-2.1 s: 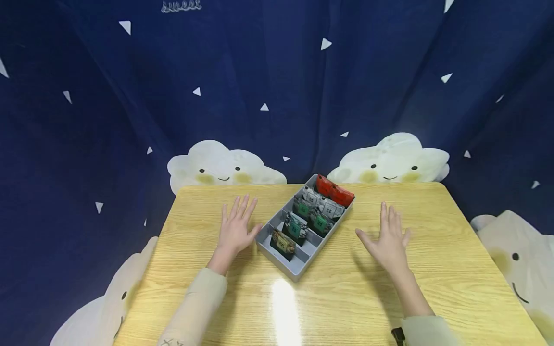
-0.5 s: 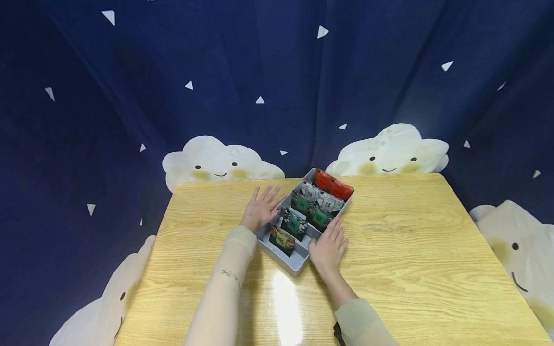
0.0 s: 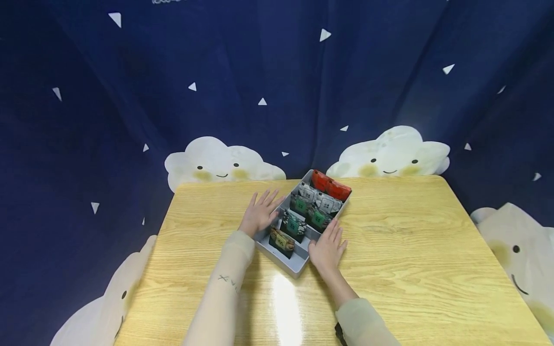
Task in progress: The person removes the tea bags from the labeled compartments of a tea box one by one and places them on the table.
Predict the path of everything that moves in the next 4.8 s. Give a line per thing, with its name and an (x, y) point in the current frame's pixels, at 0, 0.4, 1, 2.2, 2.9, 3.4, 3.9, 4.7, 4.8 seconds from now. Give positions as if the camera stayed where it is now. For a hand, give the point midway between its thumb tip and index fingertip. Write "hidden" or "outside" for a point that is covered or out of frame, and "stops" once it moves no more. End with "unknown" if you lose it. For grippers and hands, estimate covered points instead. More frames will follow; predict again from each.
gray compartment tea box: (304, 222) (296, 223) (282, 226) (263, 242) (259, 251) (258, 256) stops
left hand: (284, 204) (276, 207) (260, 216) (237, 241) unknown

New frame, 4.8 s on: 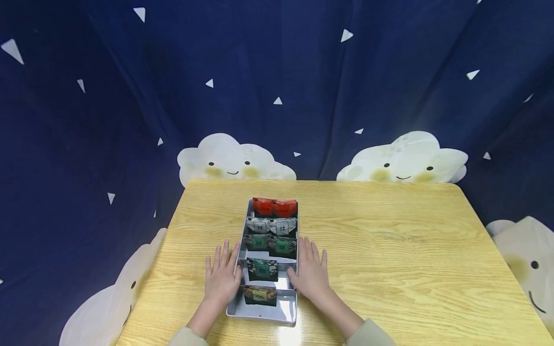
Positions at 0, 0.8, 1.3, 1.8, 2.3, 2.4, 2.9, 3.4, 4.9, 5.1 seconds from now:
yellow-label tea bag: (260, 296) (260, 296) (256, 295) (256, 294) (256, 292) (257, 291) (267, 276) (299, 243) (314, 233) (314, 235)
right hand: (296, 252) (261, 281) (258, 289) (261, 287) (262, 285) (263, 283) (273, 266) (305, 234) (320, 222) (321, 223)

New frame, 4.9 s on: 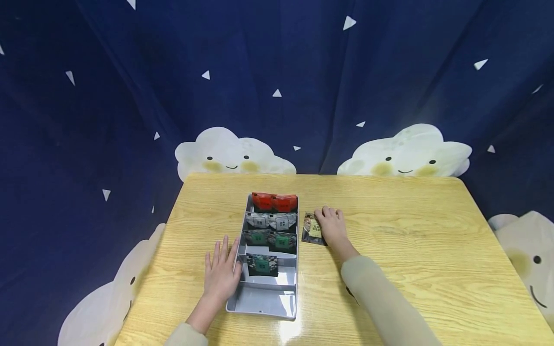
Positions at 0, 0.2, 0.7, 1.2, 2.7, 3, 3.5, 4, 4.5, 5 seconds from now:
teal-label tea bag: (262, 265) (262, 265) (262, 265) (262, 265) (262, 265) (262, 265) (258, 265) (258, 260) (258, 260) (260, 254)
right hand: (321, 217) (321, 218) (320, 219) (320, 218) (264, 240) (257, 251) (259, 254) (260, 255) (263, 253) (267, 247)

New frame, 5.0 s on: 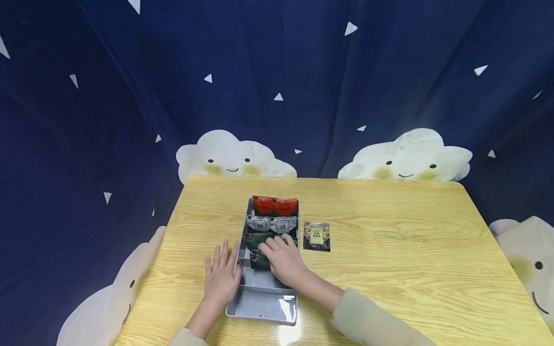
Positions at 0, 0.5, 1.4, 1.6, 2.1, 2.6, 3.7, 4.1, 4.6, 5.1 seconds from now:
teal-label tea bag: (261, 258) (277, 244) (344, 234) (348, 237) (348, 238) (342, 237) (341, 238) (343, 238) stops
right hand: (267, 250) (280, 233) (345, 223) (350, 227) (347, 224) (343, 224) (342, 219) (326, 218) (297, 227) (282, 239)

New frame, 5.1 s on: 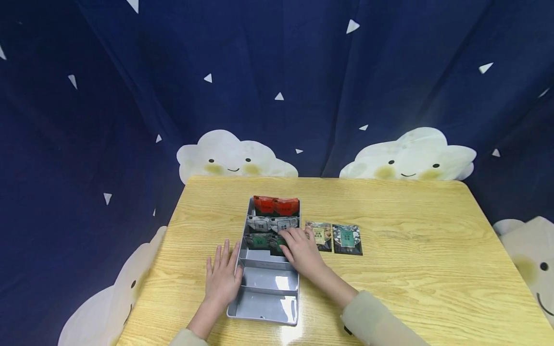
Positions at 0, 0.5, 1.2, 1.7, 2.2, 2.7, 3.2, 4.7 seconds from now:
green-label tea bag: (278, 246) (278, 246) (278, 248) (282, 239) (312, 224) (348, 221) (374, 233) (372, 240)
right hand: (282, 239) (281, 243) (280, 245) (286, 232) (317, 215) (354, 210) (378, 220) (373, 228)

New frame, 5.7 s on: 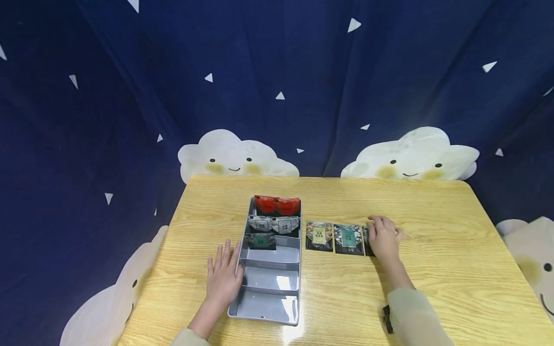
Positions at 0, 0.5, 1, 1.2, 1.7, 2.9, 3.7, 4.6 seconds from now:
green-label tea bag: (261, 241) (261, 241) (261, 241) (261, 241) (261, 241) (253, 241) (255, 239) (260, 230)
right hand: (370, 222) (348, 219) (320, 215) (306, 219) (279, 227) (256, 234) (258, 234) (265, 227)

